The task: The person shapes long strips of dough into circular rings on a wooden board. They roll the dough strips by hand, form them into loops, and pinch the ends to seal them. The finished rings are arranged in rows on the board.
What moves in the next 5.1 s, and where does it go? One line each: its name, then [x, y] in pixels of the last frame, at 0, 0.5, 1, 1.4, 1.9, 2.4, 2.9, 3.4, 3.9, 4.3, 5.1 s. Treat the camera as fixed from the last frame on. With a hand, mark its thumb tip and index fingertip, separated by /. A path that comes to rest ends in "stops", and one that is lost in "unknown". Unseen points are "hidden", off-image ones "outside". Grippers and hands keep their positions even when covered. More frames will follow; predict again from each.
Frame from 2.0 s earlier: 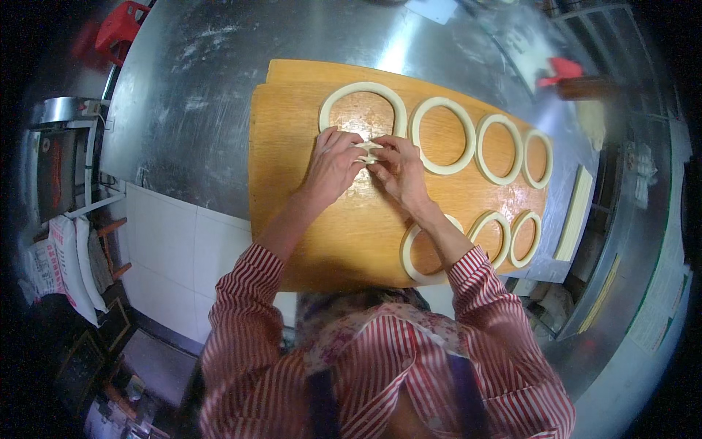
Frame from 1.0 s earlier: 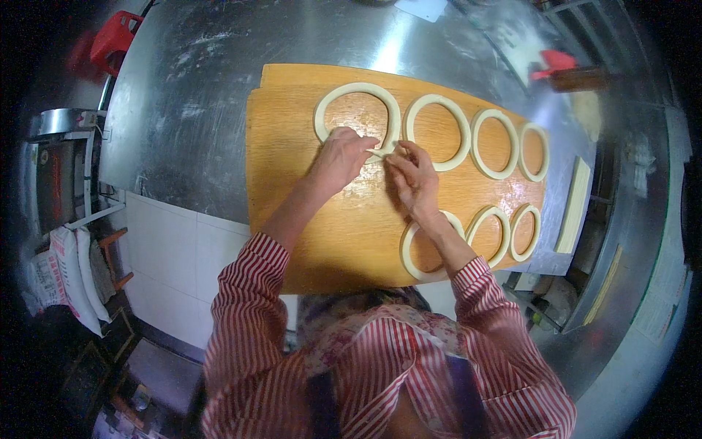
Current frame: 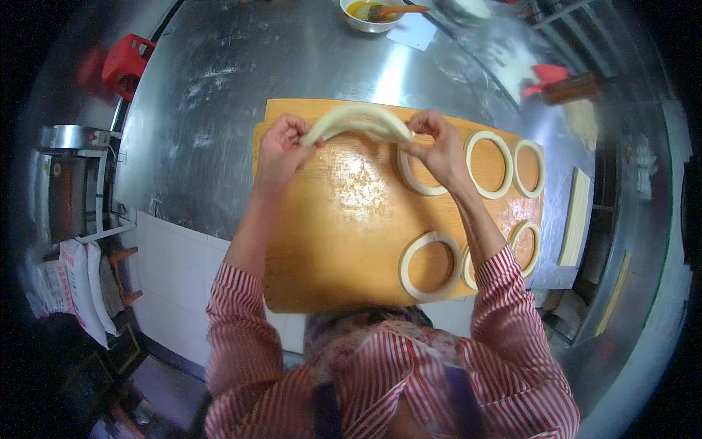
pale dough ring: [358, 121] [356, 173] [355, 174] [355, 174] [353, 175] [354, 171] [359, 163] [358, 161] stops
left hand: [311, 148]/[306, 132] [359, 148]/[366, 133] [364, 148]/[374, 137] [368, 149]/[380, 139] [370, 157]/[379, 146] [336, 147]/[333, 130] [343, 137]/[340, 120] [336, 141]/[334, 124] [330, 145]/[328, 123] [361, 146]/[367, 121] [362, 153]/[388, 134]
right hand: [404, 143]/[408, 127] [368, 152]/[374, 141] [383, 160]/[385, 147] [383, 158]/[386, 147] [383, 177]/[394, 177] [373, 153]/[381, 151] [359, 135]/[358, 120] [355, 130]/[354, 117] [379, 139]/[384, 126] [374, 137]/[380, 125] [430, 179]/[430, 163]

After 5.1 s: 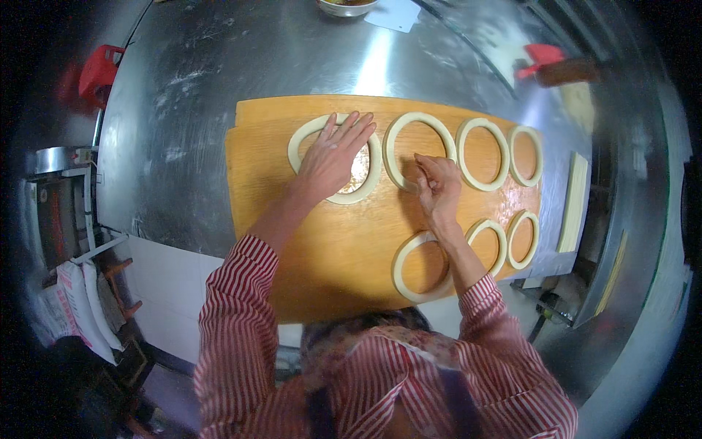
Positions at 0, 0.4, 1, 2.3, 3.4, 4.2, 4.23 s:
left hand: [343, 150]/[371, 127] [360, 163]/[379, 137] [367, 199]/[365, 176] [316, 175]/[283, 145] [287, 170]/[261, 141] [563, 196]/[578, 187] [564, 193]/[578, 186]
right hand: [420, 173]/[418, 157] [404, 172]/[403, 160] [366, 139]/[372, 125] [368, 149]/[373, 116] [538, 249]/[552, 246] [542, 216]/[554, 209] [542, 216]/[553, 208]

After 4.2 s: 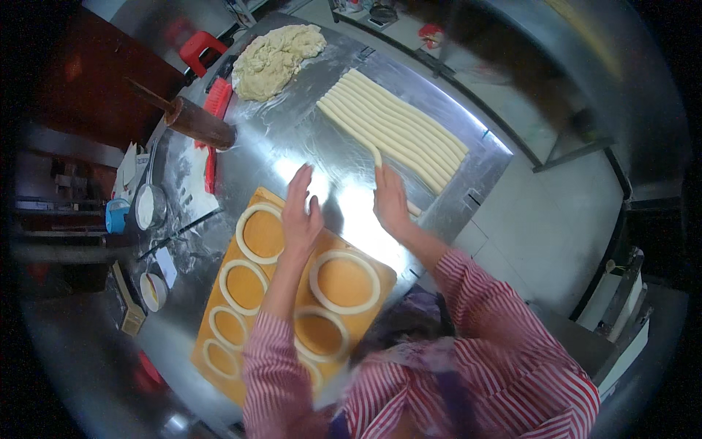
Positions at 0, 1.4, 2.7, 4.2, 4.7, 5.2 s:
pale dough strip: [373, 149] [290, 378] [255, 390] [256, 393] [257, 403] [267, 398]
left hand: [312, 199]/[310, 168] [280, 388]/[277, 379] [284, 401]/[276, 402] [281, 401]/[271, 402] [279, 399]/[276, 400] [268, 385]/[261, 381]
right hand: [377, 194]/[376, 171] [341, 318]/[335, 310] [268, 363]/[261, 363] [268, 342]/[261, 342] [281, 374]/[275, 366] [285, 369]/[280, 363]

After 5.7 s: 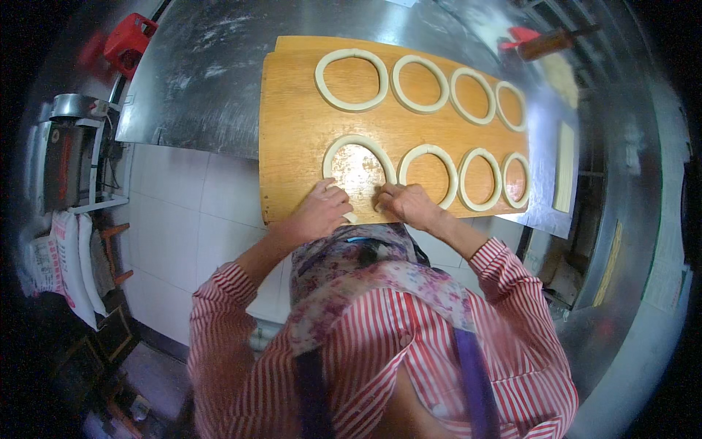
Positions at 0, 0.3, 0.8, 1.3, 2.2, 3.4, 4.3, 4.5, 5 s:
left hand: [338, 221]/[347, 211] [344, 220]/[351, 203] [349, 221]/[355, 210] [359, 197]/[358, 189] [370, 208]/[366, 200] [366, 202]/[363, 197] [366, 206]/[364, 198] [360, 208]/[361, 194] [358, 213]/[361, 202]
right hand: [391, 208]/[385, 201] [380, 167]/[384, 157] [383, 212]/[377, 203] [361, 205]/[364, 184] [381, 203]/[375, 191] [377, 199]/[377, 193] [376, 205]/[372, 196] [373, 208]/[371, 199] [377, 211]/[375, 199]

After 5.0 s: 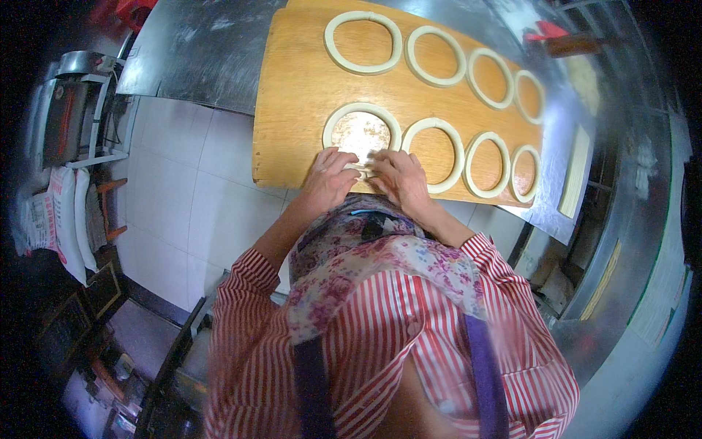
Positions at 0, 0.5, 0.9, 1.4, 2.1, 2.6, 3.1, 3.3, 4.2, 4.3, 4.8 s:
pale dough strip: [362, 138] [361, 135] [362, 136] [362, 136] [363, 136] [362, 136] [362, 138] [366, 111] [351, 148] stops
left hand: [354, 181]/[358, 170] [360, 170]/[359, 162] [364, 170]/[363, 164] [355, 174]/[358, 153] [364, 170]/[372, 147] [365, 184]/[373, 172] [336, 129]/[327, 114] [330, 132]/[325, 119] [354, 123]/[355, 108] [356, 123]/[358, 108] [363, 122]/[368, 112]
right hand: [374, 181]/[373, 167] [374, 168]/[375, 159] [373, 170]/[371, 161] [369, 177]/[371, 165] [379, 194]/[370, 174] [401, 144]/[406, 126] [386, 129]/[394, 118] [408, 139]/[409, 111] [363, 125]/[367, 113] [366, 127]/[370, 115] [379, 162]/[379, 141]

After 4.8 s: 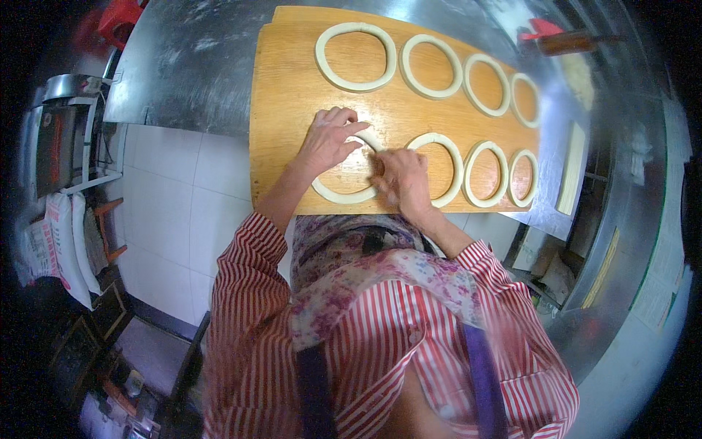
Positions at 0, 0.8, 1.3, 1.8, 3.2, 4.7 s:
pale dough strip: [348, 166] [360, 169] [359, 167] [356, 169] [360, 167] [530, 196]
left hand: [359, 141]/[364, 129] [376, 145]/[383, 133] [358, 142]/[363, 121] [357, 204]/[359, 183] [355, 142]/[353, 127] [552, 140]/[562, 139]
right hand: [378, 181]/[377, 159] [381, 157]/[389, 142] [376, 150]/[382, 132] [392, 195]/[381, 185] [372, 142]/[373, 132] [543, 172]/[551, 170]

